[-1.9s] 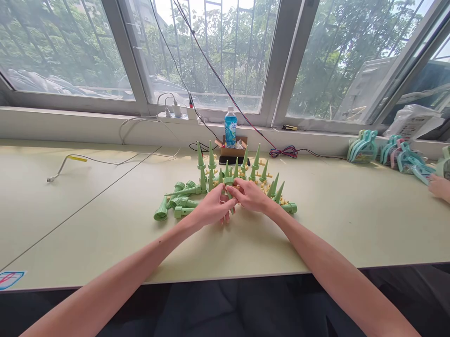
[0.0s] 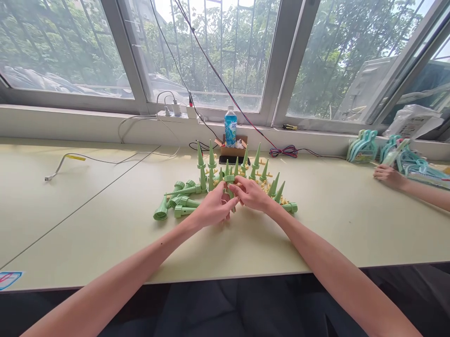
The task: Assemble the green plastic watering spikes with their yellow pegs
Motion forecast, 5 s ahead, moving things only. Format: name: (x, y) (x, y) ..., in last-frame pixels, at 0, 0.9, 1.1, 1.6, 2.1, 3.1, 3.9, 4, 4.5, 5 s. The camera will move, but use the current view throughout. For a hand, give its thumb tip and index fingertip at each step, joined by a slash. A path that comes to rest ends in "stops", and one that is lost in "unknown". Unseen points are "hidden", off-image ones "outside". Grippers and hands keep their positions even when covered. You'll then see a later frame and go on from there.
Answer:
green plastic watering spike: (230, 187) (231, 185) (231, 185) (234, 181) (241, 176) (236, 186) (235, 189) stops
left hand: (242, 199)/(232, 196) (234, 195)/(232, 192) (235, 195)/(232, 193) (231, 195)/(232, 188) (235, 189)/(228, 182) (232, 181)/(229, 188) (234, 184)/(226, 198) (233, 184)/(227, 198) (229, 188)/(221, 199) (231, 186)/(223, 198)
right hand: (230, 186)/(240, 192) (230, 183)/(232, 193) (230, 184)/(231, 192) (224, 186)/(232, 187) (235, 174)/(237, 183) (232, 177)/(241, 191) (233, 178)/(236, 194) (234, 178)/(235, 194) (234, 176)/(235, 194) (235, 174)/(235, 192)

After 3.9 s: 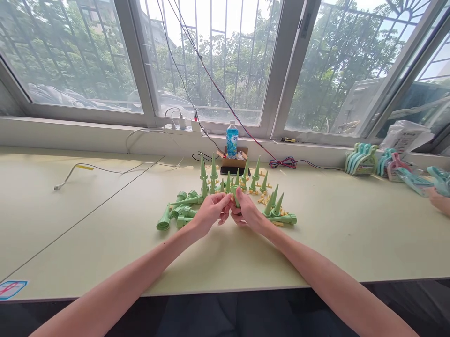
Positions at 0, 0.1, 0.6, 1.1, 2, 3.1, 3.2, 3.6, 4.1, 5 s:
green plastic watering spike: (236, 199) (236, 199) (237, 200) (238, 202) (238, 203) (238, 207) (237, 209) (229, 225) stops
small yellow peg: (231, 197) (231, 197) (232, 198) (233, 199) (234, 198) (234, 198) (234, 197) (229, 214) hidden hidden
left hand: (235, 194)/(228, 208) (235, 194)/(228, 208) (231, 198)/(222, 209) (233, 197)/(224, 208) (236, 201)/(238, 198) (237, 199)/(236, 200) (235, 198)/(234, 203) (230, 216)/(226, 220) (239, 221)/(237, 221) (183, 165)/(181, 167)
right hand: (235, 188)/(237, 204) (235, 188)/(236, 204) (235, 187)/(237, 205) (236, 185)/(236, 202) (233, 185)/(233, 202) (235, 187)/(237, 204) (237, 186)/(239, 202) (237, 195)/(238, 199) (239, 196)/(238, 200) (232, 196)/(232, 203)

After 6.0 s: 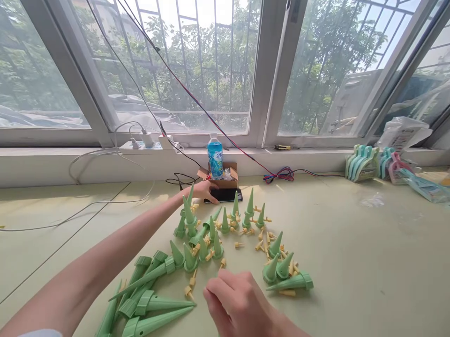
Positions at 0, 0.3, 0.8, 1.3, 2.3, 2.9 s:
right hand: (211, 291)/(213, 306) (213, 290)/(212, 304) (212, 290)/(215, 306) (212, 290)/(214, 305) (230, 262)/(226, 272) (247, 257)/(234, 250)

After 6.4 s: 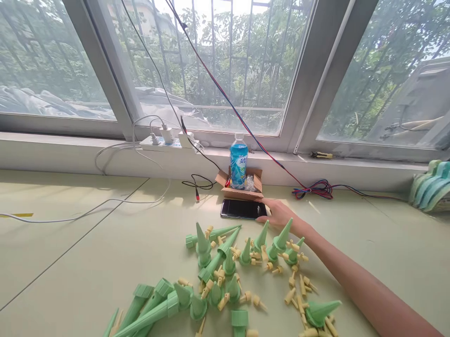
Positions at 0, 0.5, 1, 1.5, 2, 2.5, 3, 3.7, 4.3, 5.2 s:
black smartphone: (245, 210) (279, 223) (290, 228) outside hidden hidden hidden hidden hidden hidden
right hand: (259, 220)/(254, 202) (291, 237)/(290, 216) (297, 244)/(298, 224) outside/(402, 309) outside outside outside outside outside outside

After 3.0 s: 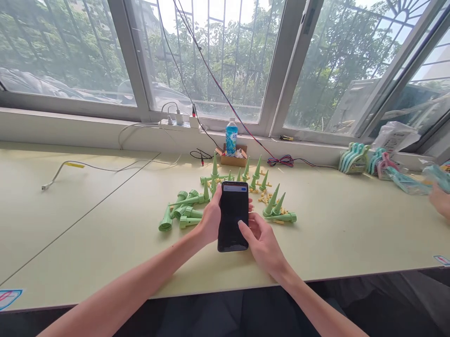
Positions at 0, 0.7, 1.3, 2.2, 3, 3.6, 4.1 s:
black smartphone: (233, 216) (234, 218) (234, 217) (235, 219) (233, 219) (227, 216) (136, 215)
left hand: (221, 184)/(249, 198) (222, 185)/(247, 194) (223, 185)/(244, 195) (224, 185)/(244, 193) (221, 185)/(244, 196) (217, 181)/(240, 190) (135, 184)/(159, 194)
right hand: (241, 223)/(236, 217) (245, 208)/(250, 199) (232, 220)/(240, 197) (241, 193)/(239, 194) (243, 208)/(239, 194) (247, 205)/(241, 194) (241, 210)/(235, 217)

